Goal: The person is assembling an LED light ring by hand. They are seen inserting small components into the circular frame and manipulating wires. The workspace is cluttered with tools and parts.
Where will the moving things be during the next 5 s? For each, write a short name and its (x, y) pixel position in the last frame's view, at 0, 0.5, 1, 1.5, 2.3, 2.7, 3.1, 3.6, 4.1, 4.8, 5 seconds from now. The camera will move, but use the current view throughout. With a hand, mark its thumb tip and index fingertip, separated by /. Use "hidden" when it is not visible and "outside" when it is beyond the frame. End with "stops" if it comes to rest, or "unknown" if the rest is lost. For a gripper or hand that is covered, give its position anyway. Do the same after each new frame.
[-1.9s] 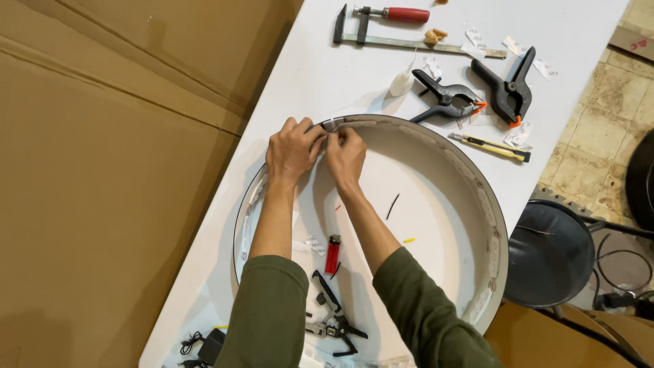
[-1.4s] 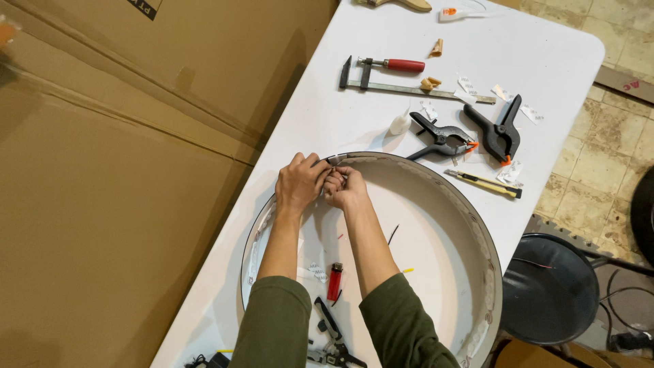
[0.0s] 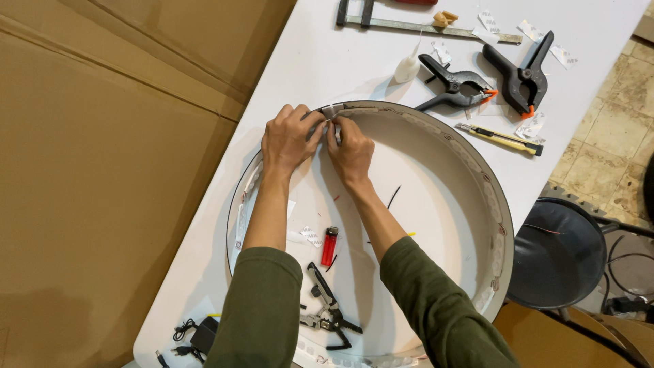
right hand: (332, 124)/(333, 122) (331, 126)/(328, 127) (333, 122)/(334, 128) (333, 132)/(335, 123) (333, 125)/(334, 120) (330, 123)/(328, 126) (332, 122)/(332, 124) (327, 124)/(332, 118) (331, 123)/(329, 118) (337, 133)/(338, 139) (328, 132)/(336, 121)

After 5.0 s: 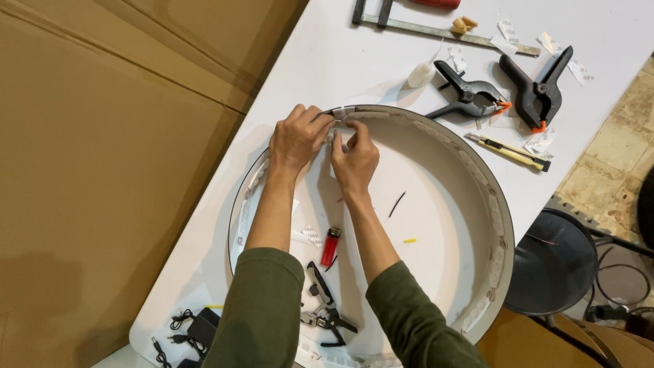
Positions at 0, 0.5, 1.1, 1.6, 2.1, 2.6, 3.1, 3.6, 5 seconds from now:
left hand: (330, 122)/(328, 124) (330, 122)/(329, 124) (331, 123)/(327, 125) (331, 123)/(327, 125) (332, 123)/(328, 125) (312, 194)/(312, 182) outside outside outside
right hand: (337, 134)/(346, 124) (344, 125)/(344, 121) (343, 123)/(340, 126) (345, 125)/(347, 127) (361, 140)/(361, 138) (350, 143)/(346, 141) (469, 258)/(461, 253) (393, 252)/(386, 251) outside

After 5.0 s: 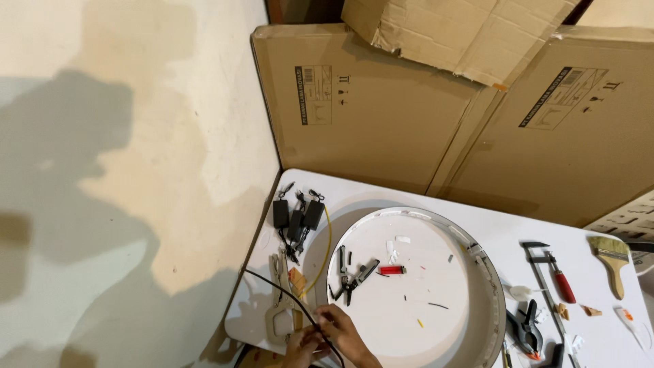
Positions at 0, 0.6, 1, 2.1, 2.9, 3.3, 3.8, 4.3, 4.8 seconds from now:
black power cable: (312, 320) (244, 297) (261, 290) (379, 242) (367, 232) (367, 236) (361, 236) (373, 242) (371, 244)
left hand: (320, 334)/(323, 332) (241, 298)/(246, 286) (385, 314)/(383, 305) (362, 234)/(372, 222) (385, 216)/(386, 217) (383, 219)/(382, 222) (383, 224)/(382, 227) (390, 230)/(389, 232) (386, 231)/(385, 232)

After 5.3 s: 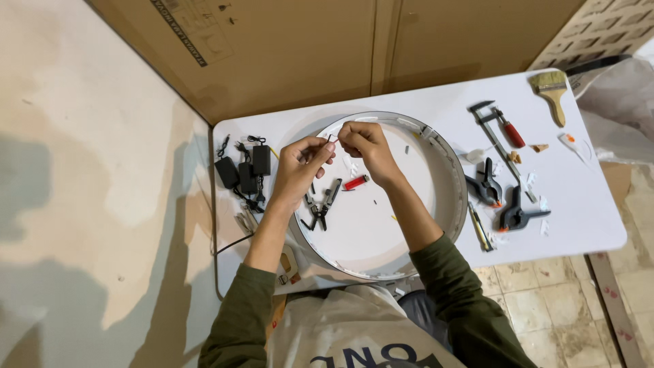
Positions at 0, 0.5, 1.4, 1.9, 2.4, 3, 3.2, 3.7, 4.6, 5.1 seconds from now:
round light ring frame: (377, 196) (377, 196) (377, 196) (377, 196) (377, 196) (377, 196) (371, 206) (380, 181) (357, 145) (357, 145)
black power cable: (312, 160) (337, 154) (374, 158) (380, 158) (380, 158) (384, 147) (375, 151) (351, 164) (318, 219) (237, 284)
left hand: (332, 146)/(333, 146) (355, 144)/(352, 145) (411, 137)/(410, 137) (414, 138)/(413, 137) (416, 138)/(415, 137) (397, 142)/(399, 146) (391, 145)/(393, 147) (371, 153)/(375, 155) (328, 196)/(331, 196) (225, 256)/(230, 254)
right hand: (344, 136)/(344, 147) (380, 179)/(375, 182) (424, 144)/(427, 140) (417, 145)/(425, 136) (420, 147)/(425, 136) (454, 189)/(475, 187) (466, 204)/(466, 215) (457, 224)/(464, 223) (325, 259)/(331, 251) (241, 365)/(250, 362)

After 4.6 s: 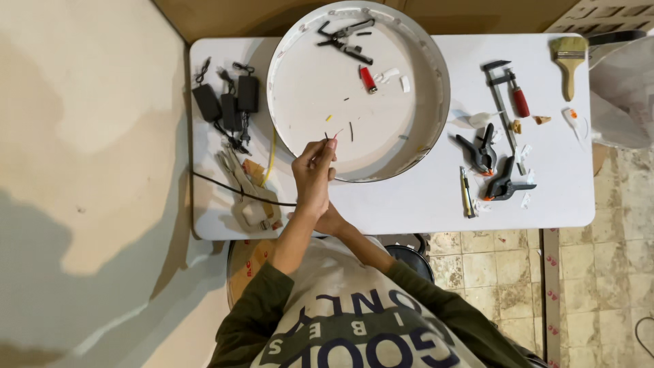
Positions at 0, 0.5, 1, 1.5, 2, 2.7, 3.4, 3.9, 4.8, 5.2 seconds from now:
black power cable: (315, 167) (222, 227) (277, 239) (308, 215) (311, 175) (334, 147) (342, 145) stops
small yellow heat-shrink tube: (328, 119) (328, 119) (328, 119) (328, 119) (338, 115) (358, 108) stops
short thin black tube piece: (350, 131) (350, 131) (350, 131) hidden hidden (372, 109) (375, 111) (374, 114) (373, 113) hidden
left hand: (334, 143)/(337, 144) (212, 197)/(217, 195) (280, 207)/(281, 204) (313, 180)/(313, 180) (319, 156)/(320, 157) (346, 127)/(345, 132) (357, 126)/(355, 130) stops
right hand: (315, 209)/(321, 201) (224, 306)/(231, 302) (312, 261)/(305, 258) (349, 140)/(346, 133) (337, 117)/(335, 119) (363, 105)/(357, 104) stops

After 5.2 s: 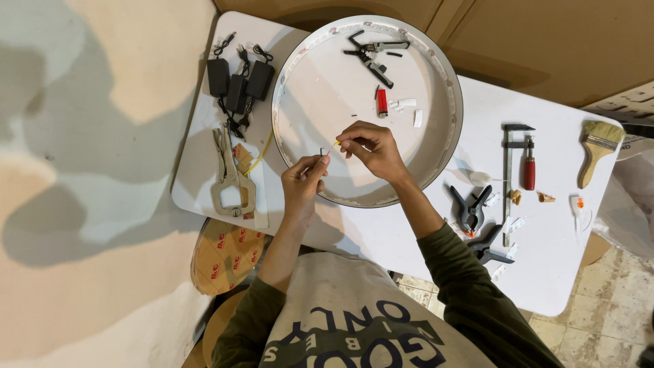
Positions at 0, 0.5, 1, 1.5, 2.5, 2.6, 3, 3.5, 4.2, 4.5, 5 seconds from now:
black power cable: (309, 171) (310, 171) (312, 170) (315, 170) (315, 169) (315, 170) (318, 169) (323, 170) (327, 168) (324, 174) (330, 160)
small yellow heat-shrink tube: (337, 144) (338, 144) (340, 142) (344, 143) (344, 145) (344, 146) (344, 150) (345, 156) (335, 142) (320, 136) (337, 127)
left hand: (327, 158)/(326, 161) (328, 159)/(327, 162) (331, 159)/(330, 160) (335, 160)/(333, 162) (334, 159)/(333, 160) (335, 159)/(333, 161) (338, 160)/(336, 160) (343, 161)/(339, 159) (333, 147)/(335, 144) (317, 140)/(321, 140) (333, 129)/(337, 132)
right hand: (344, 142)/(339, 141) (343, 144)/(338, 141) (346, 144)/(341, 141) (350, 142)/(345, 142) (352, 143)/(345, 143) (351, 143)/(344, 144) (350, 146)/(343, 147) (351, 153)/(344, 154) (362, 162)/(362, 159) (330, 199)/(329, 188) (373, 156)/(370, 149)

